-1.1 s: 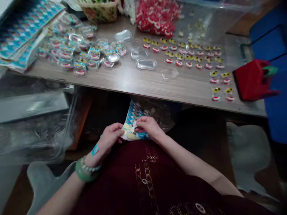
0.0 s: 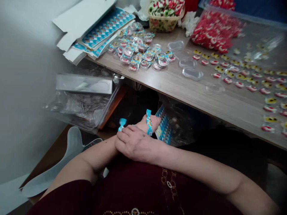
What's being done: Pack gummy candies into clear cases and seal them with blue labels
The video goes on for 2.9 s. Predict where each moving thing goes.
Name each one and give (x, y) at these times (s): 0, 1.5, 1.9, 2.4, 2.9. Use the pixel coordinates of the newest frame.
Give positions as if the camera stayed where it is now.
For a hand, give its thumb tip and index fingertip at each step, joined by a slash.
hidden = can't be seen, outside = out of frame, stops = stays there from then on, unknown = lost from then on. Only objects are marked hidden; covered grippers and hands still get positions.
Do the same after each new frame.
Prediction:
left hand: (157, 122)/(159, 123) (154, 129)/(156, 124) (154, 131)/(157, 126) stops
right hand: (118, 145)/(117, 143) (155, 123)/(155, 126) (158, 122)/(158, 124) (157, 124)/(154, 127) (157, 125)/(157, 127)

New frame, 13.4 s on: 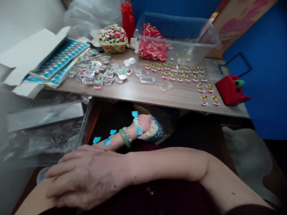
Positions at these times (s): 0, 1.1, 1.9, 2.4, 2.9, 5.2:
blue label sheet with yellow backing: (153, 130) (139, 128) (140, 126) (144, 128) (140, 122) hidden
blue bow-shaped label: hidden hidden (189, 129) (219, 133) (211, 136) (211, 136)
left hand: (148, 121)/(151, 124) (142, 128)/(141, 127) (132, 129)/(131, 126) (140, 127)/(138, 123) (138, 128)/(136, 124) unknown
right hand: (57, 182)/(55, 172) (142, 123)/(139, 125) (202, 127)/(201, 126) (208, 129)/(206, 130) (135, 121)/(133, 122) unknown

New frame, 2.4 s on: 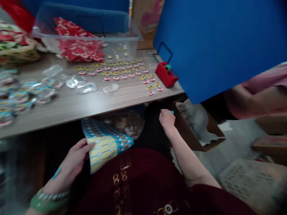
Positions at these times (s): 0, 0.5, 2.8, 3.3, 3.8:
blue label sheet with yellow backing: (105, 142) (95, 140) hidden hidden (118, 142)
blue bow-shaped label: (172, 112) (168, 117) stops
left hand: (98, 144)/(95, 140) (91, 150)/(90, 145) unknown
right hand: (164, 113)/(163, 114) (87, 143)/(86, 144) unknown

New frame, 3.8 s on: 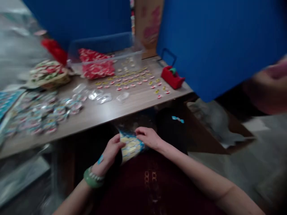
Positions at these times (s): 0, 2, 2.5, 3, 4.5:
blue label sheet with yellow backing: (130, 145) hidden hidden hidden (103, 149)
right hand: (138, 137)/(134, 136) (241, 106)/(239, 97) (277, 122)/(273, 117) unknown

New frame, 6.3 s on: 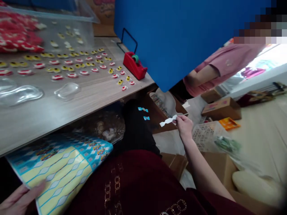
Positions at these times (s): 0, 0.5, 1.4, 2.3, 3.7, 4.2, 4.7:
blue label sheet with yellow backing: (68, 166) (73, 166) (61, 167) (63, 175) (53, 179) (55, 170) (57, 161)
blue bow-shaped label: (169, 121) (149, 127) stops
blue bow-shaped label: hidden hidden hidden hidden (37, 170) (145, 121) hidden
right hand: (176, 117)/(174, 117) (147, 134)/(147, 131) (46, 175)/(41, 181) (39, 169)/(35, 176) (46, 157)/(44, 155) (152, 117)/(152, 116) (153, 141)/(150, 142)

